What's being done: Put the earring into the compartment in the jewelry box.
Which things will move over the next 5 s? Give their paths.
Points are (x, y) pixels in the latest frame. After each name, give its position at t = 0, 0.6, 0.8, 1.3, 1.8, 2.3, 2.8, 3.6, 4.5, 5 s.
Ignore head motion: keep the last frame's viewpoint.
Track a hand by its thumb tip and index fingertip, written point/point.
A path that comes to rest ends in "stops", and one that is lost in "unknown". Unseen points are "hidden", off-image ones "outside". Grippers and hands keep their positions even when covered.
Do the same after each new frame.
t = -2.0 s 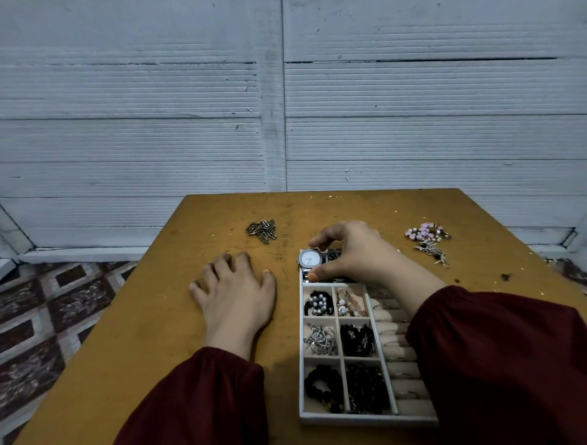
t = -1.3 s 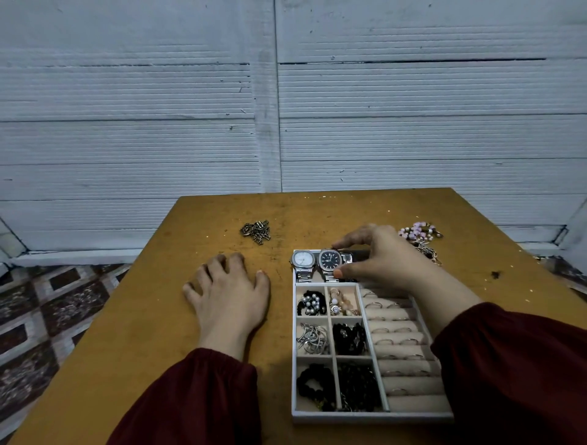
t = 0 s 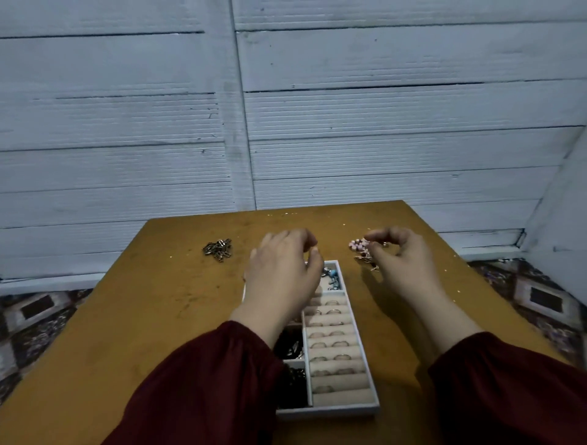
black stone earring with heart charm: (375, 264) (375, 264) (375, 264) (375, 264) (376, 265) (377, 264) (377, 264) (389, 236) (397, 239) (398, 241)
black stone earring with heart charm: (366, 256) (366, 256) (366, 256) (366, 256) (366, 256) (366, 256) (366, 256) (374, 256) (382, 254) (382, 248)
left hand: (316, 242)/(314, 237) (349, 237)/(356, 236) (360, 240)/(360, 239) (356, 250)/(354, 249) (354, 252)/(350, 248) (344, 220)/(343, 218) (333, 242)/(332, 239) (362, 244)/(365, 243) (375, 247)/(376, 246) (374, 244)/(376, 238)
right hand: (365, 241)/(359, 228) (392, 244)/(387, 243) (394, 246)/(389, 244) (374, 264)/(383, 262) (384, 261)/(388, 262) (384, 258)/(386, 259) (380, 258)/(385, 260) (395, 231)/(401, 227) (405, 230)/(404, 224) (406, 230)/(402, 224)

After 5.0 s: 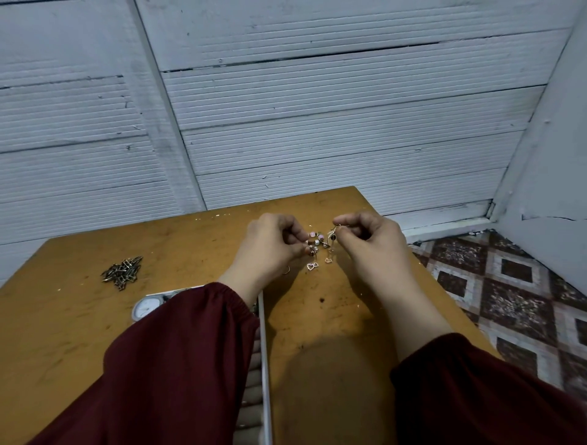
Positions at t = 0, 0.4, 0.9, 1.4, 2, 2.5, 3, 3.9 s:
black stone earring with heart charm: (331, 243) (328, 244) (300, 255) (175, 303) (84, 364) (103, 366) (129, 360) (174, 347)
black stone earring with heart charm: (312, 254) (299, 252) (259, 262) (120, 307) (28, 406) (43, 417) (84, 406) (104, 385)
left hand: (306, 249)/(306, 242) (296, 240)/(295, 234) (253, 253)/(242, 243) (121, 296)/(98, 288) (41, 386)/(7, 382) (53, 396)/(20, 393) (91, 389)/(67, 388) (109, 371)/(92, 363)
right hand: (339, 229)/(333, 223) (331, 230)/(333, 229) (308, 239)/(308, 240) (189, 278)/(184, 289) (93, 341)/(83, 353) (114, 338)/(106, 349) (141, 332)/(133, 341) (178, 326)/(183, 341)

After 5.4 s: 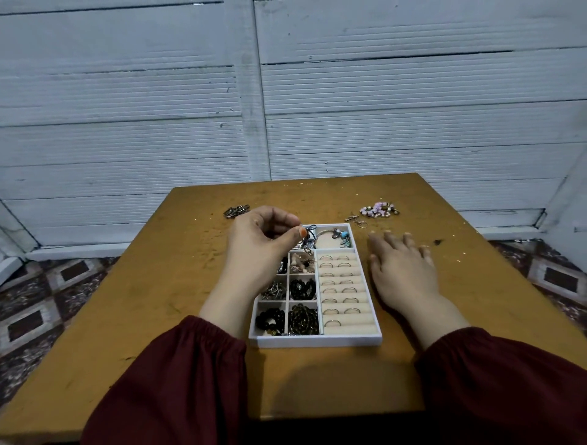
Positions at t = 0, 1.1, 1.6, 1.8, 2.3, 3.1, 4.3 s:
black stone earring with heart charm: (311, 236) (308, 261) (310, 263) hidden hidden hidden hidden
black stone earring with heart charm: (306, 237) (305, 261) (307, 263) hidden hidden hidden hidden
thin chain necklace: (354, 219) (354, 219) (354, 219) (354, 219) (354, 219) (354, 219) (386, 197)
left hand: (305, 230)/(298, 225) (302, 255)/(303, 251) (309, 254)/(310, 253) (311, 250)/(310, 249) (327, 221)/(329, 218) (347, 191)/(351, 190) (362, 189)/(367, 188)
right hand: (372, 251)/(372, 230) (365, 255)/(369, 235) (364, 255)/(368, 236) (364, 256)/(369, 235) (370, 249)/(373, 239) (361, 206)/(356, 201) (388, 190)/(395, 185)

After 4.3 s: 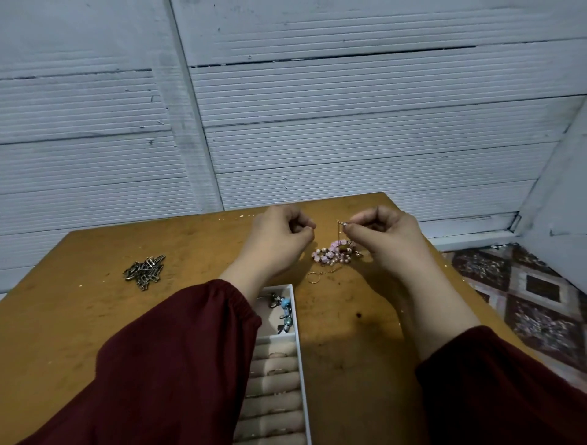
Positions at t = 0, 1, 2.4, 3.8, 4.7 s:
pink beaded dangling earring: (330, 250) (332, 247) (282, 205) outside outside
thin chain necklace: (339, 243) (365, 244) (326, 236) (94, 435) outside
left hand: (308, 229)/(315, 228) (319, 234)/(319, 236) (276, 158)/(284, 165) outside (99, 411)/(113, 411)
right hand: (342, 231)/(349, 226) (372, 222)/(372, 217) (333, 218)/(339, 212) (135, 351)/(150, 333) (134, 370)/(149, 354)

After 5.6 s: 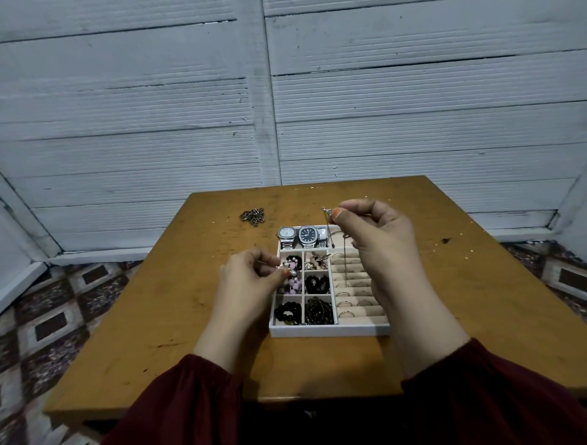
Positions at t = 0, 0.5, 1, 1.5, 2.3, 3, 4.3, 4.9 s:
thin chain necklace: (333, 231) (333, 232) (331, 232) (329, 234) (325, 234) (286, 240) (286, 296) (281, 308)
left hand: (283, 270)/(279, 265) (289, 272)/(291, 279) (280, 262)/(289, 256) (296, 270)/(309, 265) (282, 265)/(288, 265) (260, 289)/(249, 267) stops
right hand: (330, 213)/(339, 205) (330, 212)/(339, 204) (327, 213)/(337, 204) (327, 215)/(336, 206) (325, 216)/(334, 208) (287, 219)/(296, 212) (287, 278)/(290, 278) (279, 296)/(285, 300)

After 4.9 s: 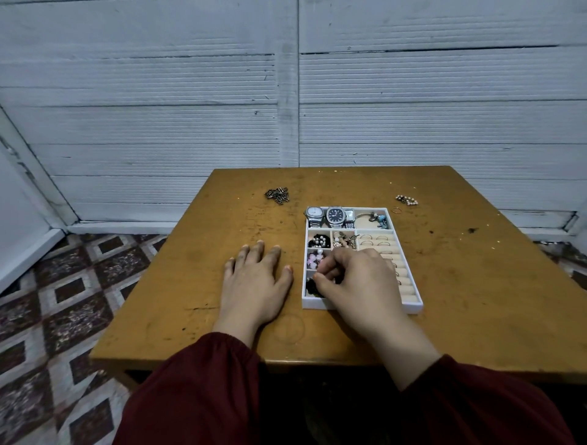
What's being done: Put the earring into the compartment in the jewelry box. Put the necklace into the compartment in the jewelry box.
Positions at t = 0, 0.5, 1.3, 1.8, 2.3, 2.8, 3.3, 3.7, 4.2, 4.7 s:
white pearl cluster earring: (406, 200) (406, 200) (406, 200) (406, 200) (406, 200) (406, 200) (406, 199) (409, 198) (422, 193) (417, 193)
small thin wire hoop earring: (397, 210) (397, 210) (397, 210) hidden hidden hidden hidden hidden (411, 187) (395, 174)
left hand: (289, 262)/(276, 239) (290, 262)/(277, 239) (290, 262)/(277, 239) (282, 247)/(275, 238) (347, 193)/(342, 183) (399, 197)/(390, 194) (402, 206)/(388, 197) (401, 206)/(394, 200) (400, 190)/(402, 190) (379, 180)/(381, 178)
right hand: (313, 269)/(320, 273) (314, 266)/(315, 267) (333, 262)/(329, 260) (339, 242)/(337, 240) (393, 201)/(390, 203) (425, 191)/(422, 189) (416, 193)/(418, 195) (422, 188)/(422, 193) (433, 179)/(430, 174) (418, 167)/(419, 164)

